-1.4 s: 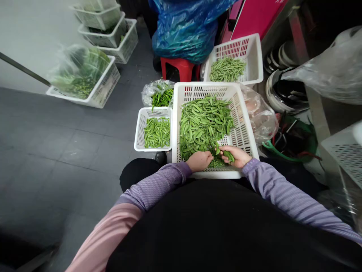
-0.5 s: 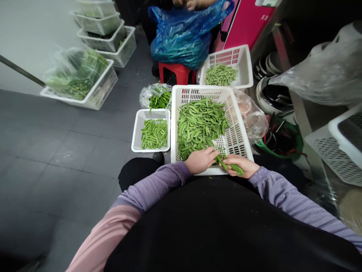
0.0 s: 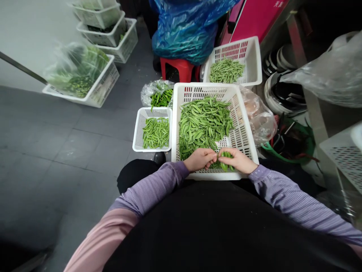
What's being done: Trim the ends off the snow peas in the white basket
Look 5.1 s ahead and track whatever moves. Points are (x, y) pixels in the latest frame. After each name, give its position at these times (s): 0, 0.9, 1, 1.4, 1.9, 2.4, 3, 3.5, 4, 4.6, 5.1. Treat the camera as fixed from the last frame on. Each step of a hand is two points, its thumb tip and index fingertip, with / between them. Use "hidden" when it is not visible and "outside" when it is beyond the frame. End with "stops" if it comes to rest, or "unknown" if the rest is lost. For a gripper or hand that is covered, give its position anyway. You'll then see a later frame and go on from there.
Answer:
handful of green snow peas: (225, 160) (224, 153) (225, 156) (224, 159) (226, 157) (229, 159) (218, 144) (229, 158) (221, 161) (231, 170) (225, 145)
left hand: (215, 154)/(216, 163) (211, 153)/(213, 157) (213, 155)/(214, 160) (208, 165)/(207, 169) (215, 161)/(216, 166) (210, 159)/(209, 164) (204, 162)/(206, 156) (217, 160)/(216, 160) (213, 164)/(210, 164) (215, 171)/(212, 171) (207, 168)/(208, 170)
right hand: (216, 157)/(216, 157) (219, 154)/(220, 152) (220, 158)/(220, 155) (217, 157)/(219, 153) (220, 152)/(222, 150) (224, 148)/(224, 152) (211, 145)/(214, 144) (219, 150)/(222, 152) (211, 156)/(215, 154) (220, 171)/(220, 169) (219, 136)/(221, 139)

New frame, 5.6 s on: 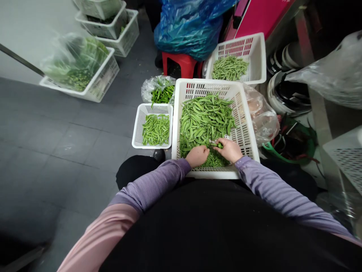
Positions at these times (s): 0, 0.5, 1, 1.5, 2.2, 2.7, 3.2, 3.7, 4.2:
handful of green snow peas: (219, 145) (225, 158) (233, 156) (223, 153) (165, 115) hidden hidden hidden hidden
handful of green snow peas: hidden hidden hidden hidden hidden (217, 134) (218, 148) (218, 152) (234, 144)
left hand: (208, 150)/(208, 156) (211, 161)/(211, 166) (217, 161)/(218, 162) (214, 155)/(212, 158) (202, 165)/(204, 165) unknown
right hand: (214, 147)/(215, 145) (217, 157)/(221, 154) (225, 153)/(227, 151) (212, 157)/(214, 156) (158, 106)/(160, 110) (211, 134)/(214, 137) (221, 148)/(219, 146) (223, 156)/(219, 157) (226, 148)/(227, 149)

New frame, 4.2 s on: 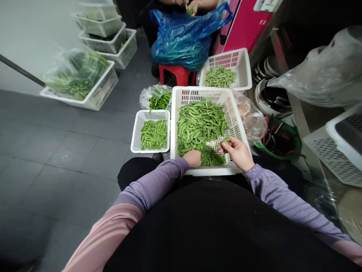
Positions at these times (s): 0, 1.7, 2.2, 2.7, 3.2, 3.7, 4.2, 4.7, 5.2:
handful of green snow peas: (226, 141) hidden hidden (230, 141) (223, 138) (218, 149) (213, 144) (222, 152) (221, 147)

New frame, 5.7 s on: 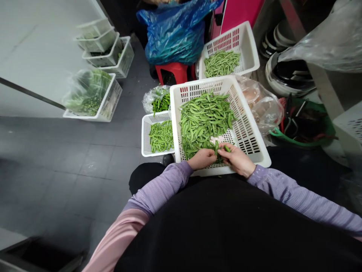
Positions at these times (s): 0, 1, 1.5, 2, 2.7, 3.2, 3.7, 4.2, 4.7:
handful of green snow peas: (223, 148) (215, 140) (235, 141) (226, 152) (234, 155) (232, 143) (239, 145) (233, 147) (228, 149)
left hand: (216, 157)/(214, 164) (209, 162)/(205, 161) (211, 157)/(209, 158) (217, 154)/(217, 157) (206, 148)/(208, 147) (214, 157)/(211, 160) (212, 158)/(211, 163) (211, 162)/(209, 165) (217, 152)/(216, 155)
right hand: (218, 149)/(219, 146) (213, 145)/(213, 144) (229, 140)/(233, 142) (216, 150)/(221, 150) (228, 159)/(229, 158) (227, 147)/(226, 143) (236, 139)/(239, 141) (202, 142)/(208, 139) (222, 145)/(226, 146)

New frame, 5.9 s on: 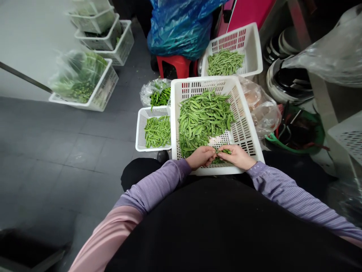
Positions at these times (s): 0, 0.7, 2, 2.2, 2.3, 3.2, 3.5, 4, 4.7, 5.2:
handful of green snow peas: (223, 152) (208, 137) (236, 159) (226, 157) (224, 159) (218, 143) (223, 150) (229, 155) (231, 156) (221, 158)
left hand: (213, 153)/(214, 159) (209, 162)/(208, 164) (213, 156)/(213, 146) (217, 161)/(213, 162) (218, 161)/(215, 165) (208, 151)/(207, 152) (215, 154)/(212, 156) (211, 161)/(208, 164) (202, 146)/(201, 149) (212, 163)/(209, 165)
right hand: (215, 155)/(216, 157) (207, 140)/(206, 137) (227, 159)/(228, 160) (221, 165)/(221, 163) (220, 167)/(220, 162) (210, 138)/(213, 136) (213, 145)/(218, 145) (217, 156)/(220, 154) (222, 156)/(220, 152) (215, 165)/(214, 161)

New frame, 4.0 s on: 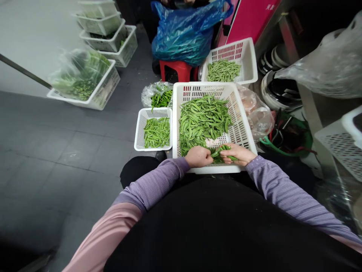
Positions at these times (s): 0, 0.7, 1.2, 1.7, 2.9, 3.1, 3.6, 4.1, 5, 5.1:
handful of green snow peas: (227, 153) (229, 154) (220, 156) (223, 137) (234, 150) (233, 151) (221, 158) (223, 158) (225, 159) (231, 160)
left hand: (210, 159)/(207, 163) (202, 145)/(200, 148) (211, 161)/(208, 164) (206, 161)/(210, 154) (203, 156)/(203, 154) (211, 157)/(212, 149) (217, 155)/(210, 159) (207, 160)/(212, 156) (210, 152)/(209, 156) (205, 146)/(205, 150)
right hand: (216, 154)/(219, 153) (221, 154)/(219, 151) (215, 163)/(213, 159) (216, 134)/(219, 133) (224, 147)/(222, 144) (224, 149)/(223, 145) (214, 160)/(214, 159) unknown

